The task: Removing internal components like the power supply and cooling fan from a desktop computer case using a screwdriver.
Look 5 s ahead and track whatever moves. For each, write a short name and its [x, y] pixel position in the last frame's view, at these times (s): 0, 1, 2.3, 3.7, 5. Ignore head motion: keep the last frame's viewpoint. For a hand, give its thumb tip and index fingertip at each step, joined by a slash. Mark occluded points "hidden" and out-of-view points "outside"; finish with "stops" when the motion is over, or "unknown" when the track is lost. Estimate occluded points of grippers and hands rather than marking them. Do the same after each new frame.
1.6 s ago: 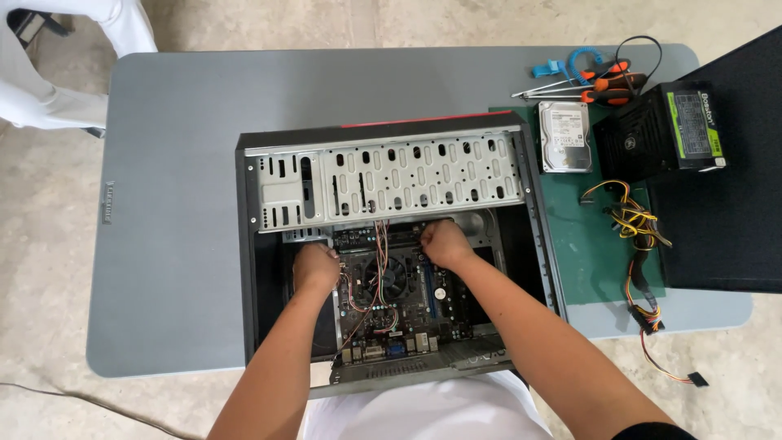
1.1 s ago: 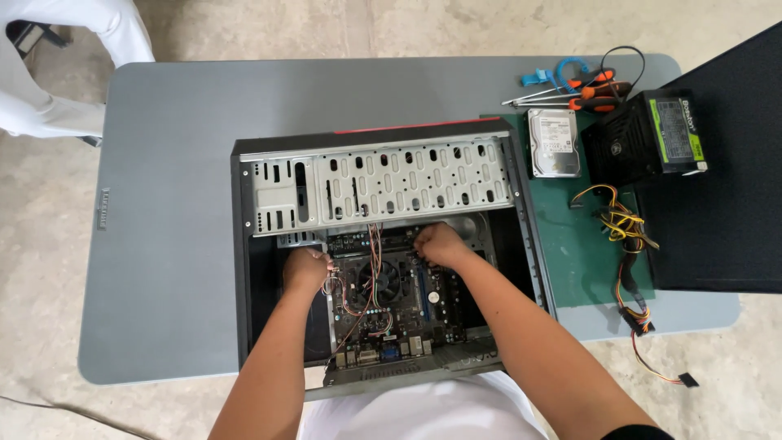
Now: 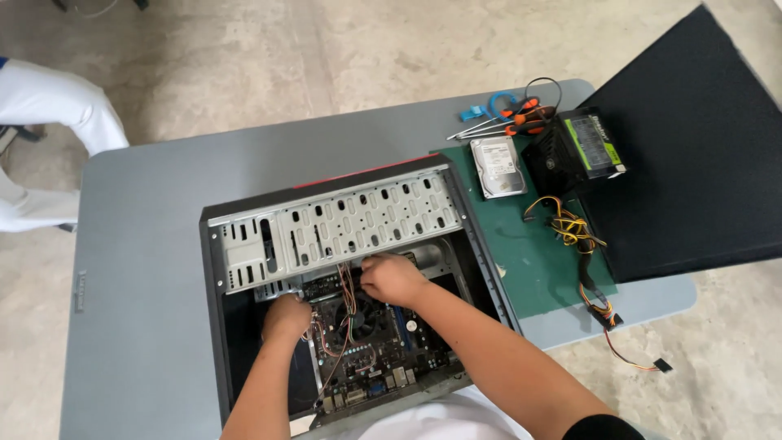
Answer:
green RAM stick: [335, 296] [518, 234] [450, 181] [451, 165] [472, 157]
left hand: [302, 305]/[305, 311] [557, 241]/[522, 229] [460, 179]/[466, 180] [503, 177]/[476, 167] [513, 163]/[502, 171]
right hand: [365, 286]/[368, 286] [559, 251]/[558, 257] [596, 264]/[584, 265] [603, 258]/[589, 257] [584, 267]/[572, 266]

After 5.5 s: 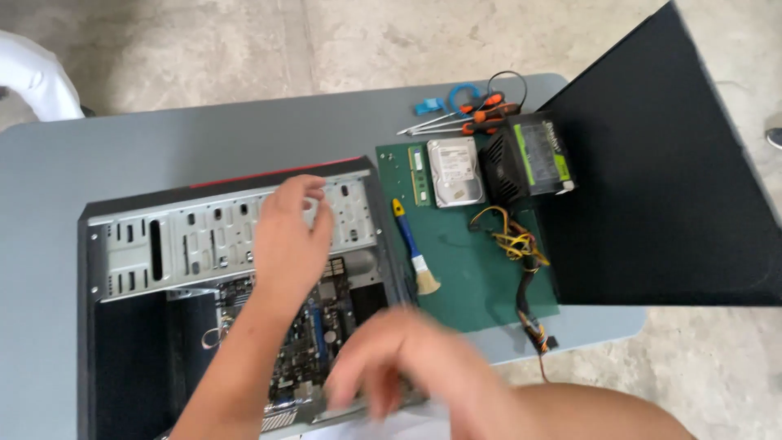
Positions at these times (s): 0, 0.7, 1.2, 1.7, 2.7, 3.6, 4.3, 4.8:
left hand: [321, 208]/[322, 186] [182, 271]/[191, 255] [252, 297]/[257, 289] [266, 306]/[271, 302] [311, 348]/[312, 349] [323, 343]/[325, 344] [321, 337]/[323, 338] [314, 341]/[318, 344]
right hand: [363, 383]/[330, 388] [285, 328]/[282, 327] [337, 337]/[331, 343] [330, 340]/[324, 347] [321, 304]/[324, 306] [319, 298]/[315, 293] stops

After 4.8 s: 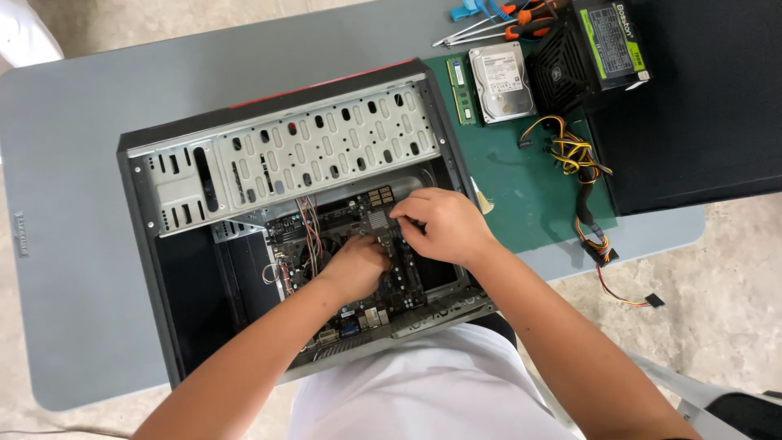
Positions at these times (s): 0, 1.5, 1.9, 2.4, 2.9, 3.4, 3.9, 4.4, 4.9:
left hand: [379, 270]/[382, 273] [388, 264]/[386, 267] [381, 259]/[379, 268] [383, 256]/[377, 267] [403, 252]/[395, 250] [463, 74]/[465, 79] [446, 91]/[451, 93] [493, 64]/[485, 70] [378, 176]/[365, 186]
right hand: [399, 217]/[394, 214] [403, 212]/[399, 213] [401, 213]/[397, 214] [402, 211]/[398, 212] [441, 197]/[432, 191] [543, 224]/[534, 221] [560, 238]/[551, 239] [557, 239]/[547, 240] [504, 216]/[492, 195]

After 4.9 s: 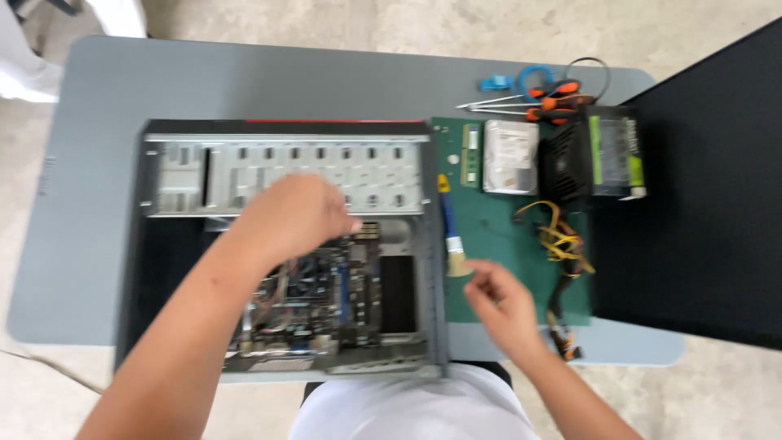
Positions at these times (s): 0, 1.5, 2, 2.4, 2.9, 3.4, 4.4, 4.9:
bundle of thin multicolored case wires: [283, 279] [256, 251] [277, 248] [277, 250] [285, 252] [300, 255] [287, 247] [282, 265]
left hand: [348, 228]/[337, 231] [248, 280]/[249, 270] [249, 269]/[252, 272] [258, 268]/[257, 276] [238, 305]/[240, 303] [244, 300]/[251, 287] [253, 292]/[256, 279] [249, 291]/[253, 276]
right hand: [471, 290]/[465, 267] [283, 291]/[269, 280] [297, 292]/[300, 293] [296, 293]/[293, 286] [310, 296]/[316, 294] [334, 282]/[332, 267] [290, 253]/[321, 238] [297, 246]/[306, 243]

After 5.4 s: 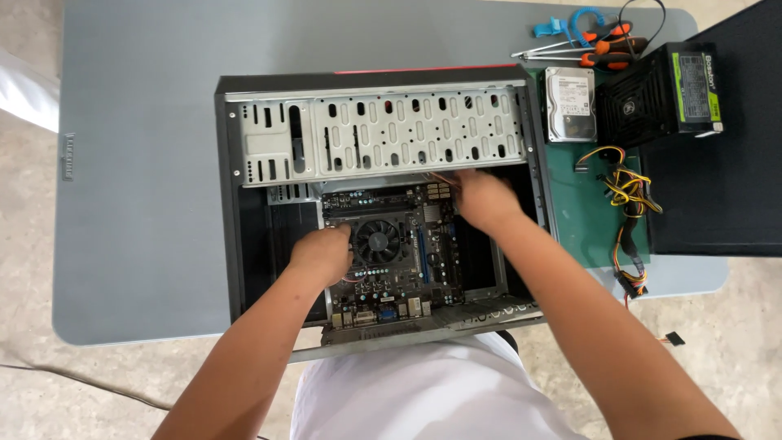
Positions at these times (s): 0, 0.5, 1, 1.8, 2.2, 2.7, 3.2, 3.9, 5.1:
black CPU cooling fan: [378, 241] [378, 241] [378, 241] [378, 241] [378, 241] [376, 240] [379, 242] [378, 238] [630, 197]
left hand: [347, 257]/[342, 239] [346, 255]/[340, 245] [343, 255]/[345, 244] [344, 253]/[345, 242] [345, 253]/[346, 243] [343, 253]/[344, 250] [344, 253]/[342, 249] [343, 250]/[351, 241] [647, 180]/[610, 194]
right hand: [461, 198]/[464, 186] [414, 221]/[411, 215] [403, 246]/[405, 218] [411, 241]/[416, 233] [430, 234]/[421, 235] [416, 243]/[403, 229] [415, 243]/[403, 228] [414, 244]/[398, 227] [670, 218]/[669, 208]

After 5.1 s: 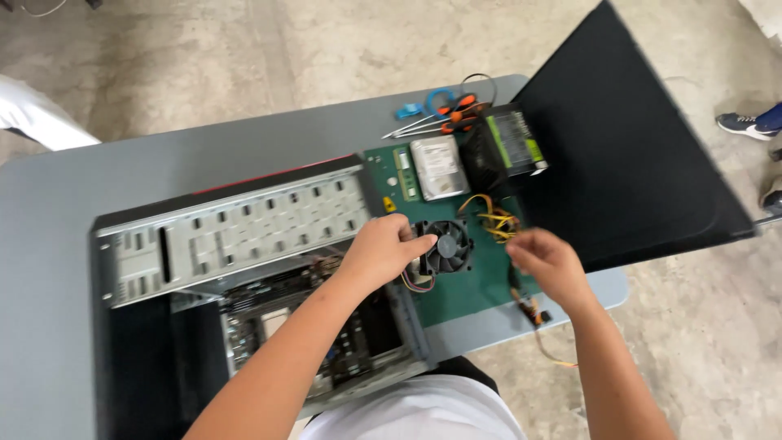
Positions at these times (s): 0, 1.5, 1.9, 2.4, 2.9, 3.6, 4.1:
black CPU cooling fan: [446, 246] [452, 249] [455, 251] [454, 257] [452, 265] [462, 255] [389, 271]
blue and yellow paintbrush: [390, 207] [408, 231] [421, 228] [485, 235] [499, 244] [461, 261] [463, 267]
left hand: [431, 233]/[407, 250] [439, 252]/[425, 271] [442, 252]/[428, 271] [445, 257]/[427, 275] [445, 266]/[425, 279] [448, 256]/[429, 278] [368, 279]/[351, 300]
right hand: [511, 252]/[509, 243] [406, 256]/[422, 251] [425, 252]/[436, 247] [484, 252]/[493, 254] [503, 258]/[502, 259] [470, 279]/[477, 271] [417, 203]/[413, 200]

